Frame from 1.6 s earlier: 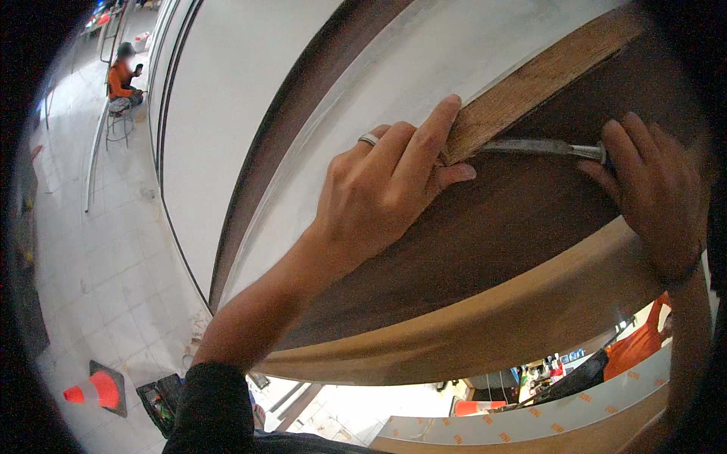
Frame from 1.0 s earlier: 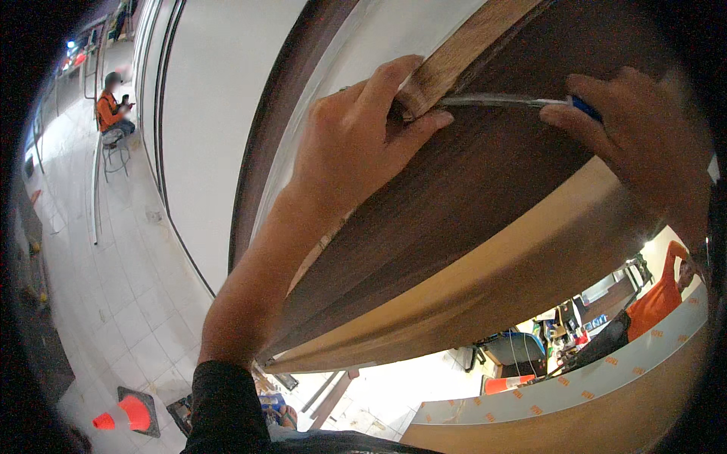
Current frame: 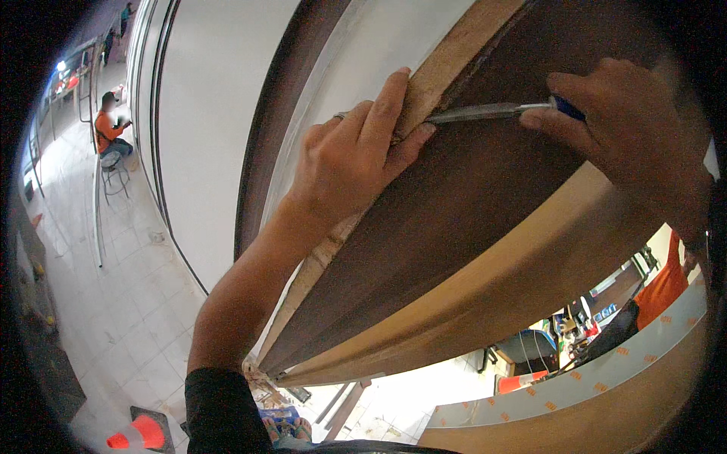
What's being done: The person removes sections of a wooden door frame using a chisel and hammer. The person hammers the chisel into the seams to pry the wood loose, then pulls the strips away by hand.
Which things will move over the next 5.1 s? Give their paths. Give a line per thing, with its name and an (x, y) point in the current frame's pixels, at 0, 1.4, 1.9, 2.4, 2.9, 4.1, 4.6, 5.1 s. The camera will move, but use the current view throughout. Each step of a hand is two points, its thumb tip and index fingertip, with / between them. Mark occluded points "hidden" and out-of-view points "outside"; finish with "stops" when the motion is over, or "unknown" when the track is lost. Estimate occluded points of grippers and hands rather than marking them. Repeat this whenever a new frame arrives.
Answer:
blue-handled chisel: (528, 108) (444, 243) (344, 240) (270, 234) (279, 232) (267, 238) (347, 224) (282, 233)
left hand: (421, 131)/(401, 69) (348, 168)/(348, 154) (334, 174)/(334, 141) (299, 182)/(291, 143) (298, 182)/(289, 146) (304, 179)/(291, 141) (327, 177)/(321, 138) (320, 187)/(314, 157)
right hand: (541, 118)/(576, 94) (468, 275)/(445, 236) (346, 268)/(346, 226) (247, 263)/(270, 214) (258, 265)/(269, 220) (256, 259)/(272, 212) (338, 254)/(346, 213) (272, 252)/(301, 208)

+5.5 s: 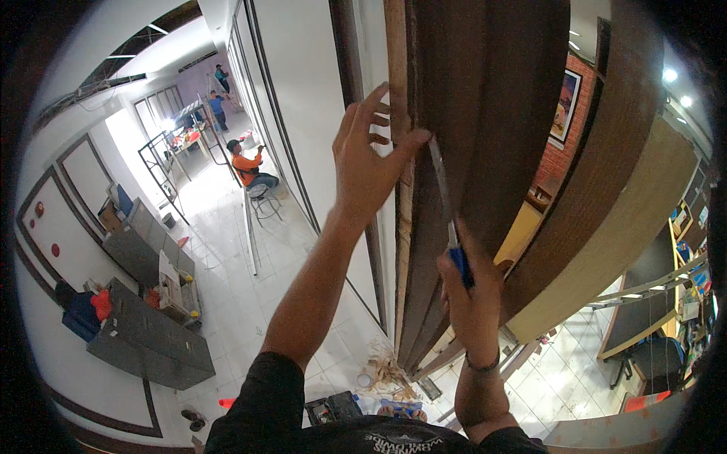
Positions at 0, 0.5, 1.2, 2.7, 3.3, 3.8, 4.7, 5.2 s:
blue-handled chisel: (451, 227) (451, 185) (422, 177) (413, 166) (405, 155) (360, 145) (384, 293) (419, 360)
light brown wooden strip: (396, 68) (396, 68) (396, 68) (396, 68) (382, 68) (367, 61) (308, 31) (282, 289)
left hand: (417, 132)/(376, 89) (416, 141)/(388, 101) (386, 166)/(380, 118) (392, 218)/(382, 189) (384, 119)/(359, 99) (346, 138)/(344, 109) (317, 49)/(299, 32) (284, 289)/(292, 287)
right hand: (441, 261)/(452, 228) (444, 211)/(455, 176) (416, 199)/(426, 169) (404, 195)/(412, 158) (398, 179)/(407, 140) (338, 173)/(367, 127) (381, 314)/(382, 277) (418, 376)/(421, 353)

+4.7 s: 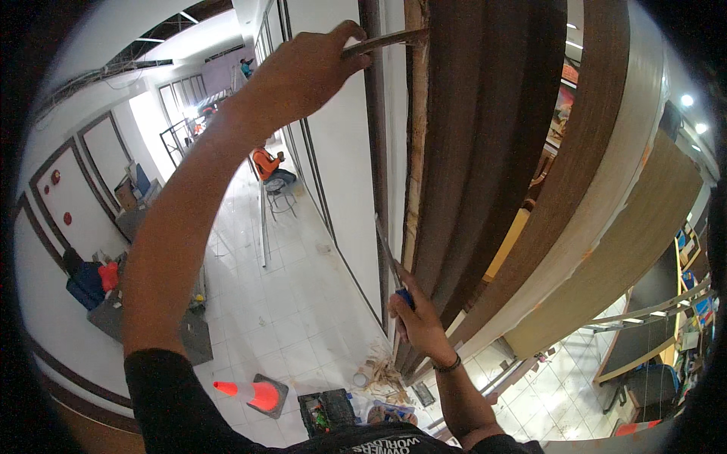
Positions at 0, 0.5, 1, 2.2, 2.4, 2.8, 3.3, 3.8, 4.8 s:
blue-handled chisel: (398, 280) (421, 354) hidden hidden (460, 425) (448, 429) (437, 447) (434, 436) hidden
light brown wooden strip: (363, 47) (303, 269) hidden (416, 391) (455, 382) (455, 374) (454, 354) (451, 300) hidden
left hand: (364, 60)/(347, 42) (303, 273)/(309, 273) (319, 448)/(315, 444) (421, 398)/(421, 385) (448, 399)/(456, 383) outside outside outside/(463, 379) (357, 355)/(355, 354)
right hand: (393, 299)/(397, 267) (418, 369)/(423, 347) (452, 432)/(453, 429) (455, 429)/(457, 426) (453, 428)/(457, 424) (437, 430)/(441, 429) (429, 445)/(435, 442) (426, 438)/(427, 437) (446, 402)/(446, 402)

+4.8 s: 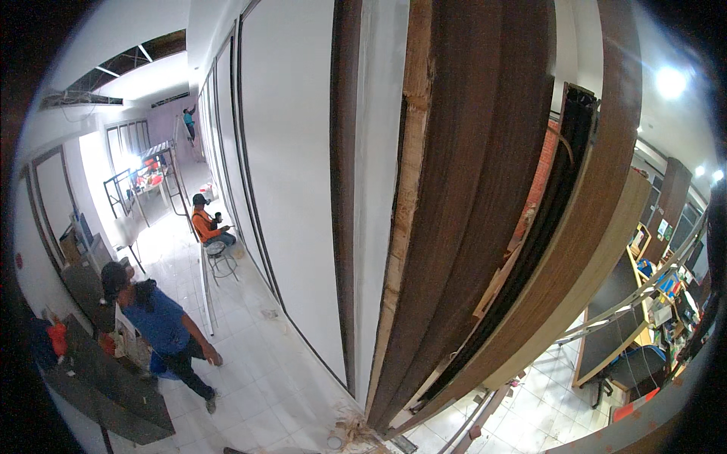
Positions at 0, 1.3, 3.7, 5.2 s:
left hand: (332, 426)/(329, 425) (410, 99)/(395, 87) (408, 156)/(373, 133) (412, 135)/(399, 119)
right hand: (439, 452)/(438, 452) outside outside outside

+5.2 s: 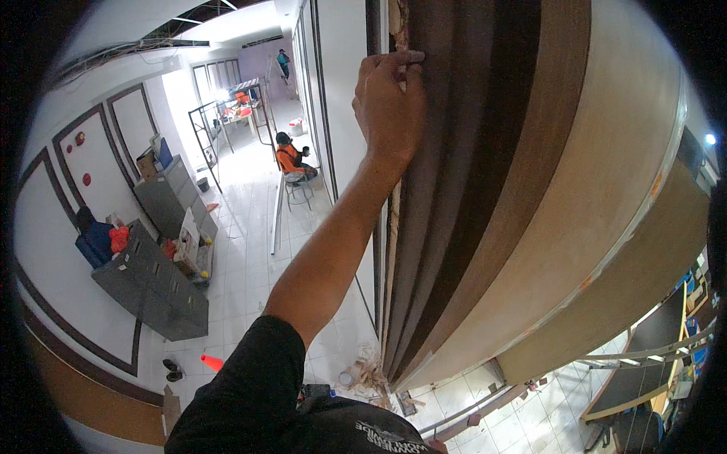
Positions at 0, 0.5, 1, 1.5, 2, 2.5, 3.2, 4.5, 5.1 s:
blue-handled chisel: hidden hidden hidden hidden hidden (451, 443) (401, 440) hidden hidden
left hand: (410, 66)/(402, 53) (420, 70)/(406, 42) (407, 45)/(401, 35) (396, 125)/(390, 118) (364, 236)/(367, 237) (311, 451)/(305, 453) (304, 380)/(312, 384) (341, 436)/(336, 435) (335, 436)/(331, 435)
right hand: (426, 434)/(425, 435) (435, 425)/(434, 427) (452, 444)/(452, 444) (452, 439)/(456, 436) outside (444, 445)/(448, 441) (398, 442)/(401, 440) (371, 436)/(372, 437) (366, 433)/(370, 437)

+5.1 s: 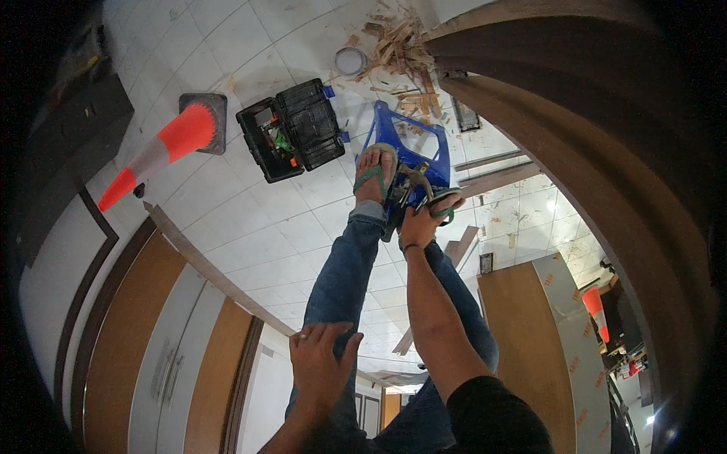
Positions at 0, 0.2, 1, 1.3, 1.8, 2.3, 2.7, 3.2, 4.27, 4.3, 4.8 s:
metal pliers: (407, 204) (409, 233) hidden hidden hidden hidden hidden hidden hidden hidden hidden
right hand: (413, 208)/(421, 214) (408, 229)/(415, 238) unknown

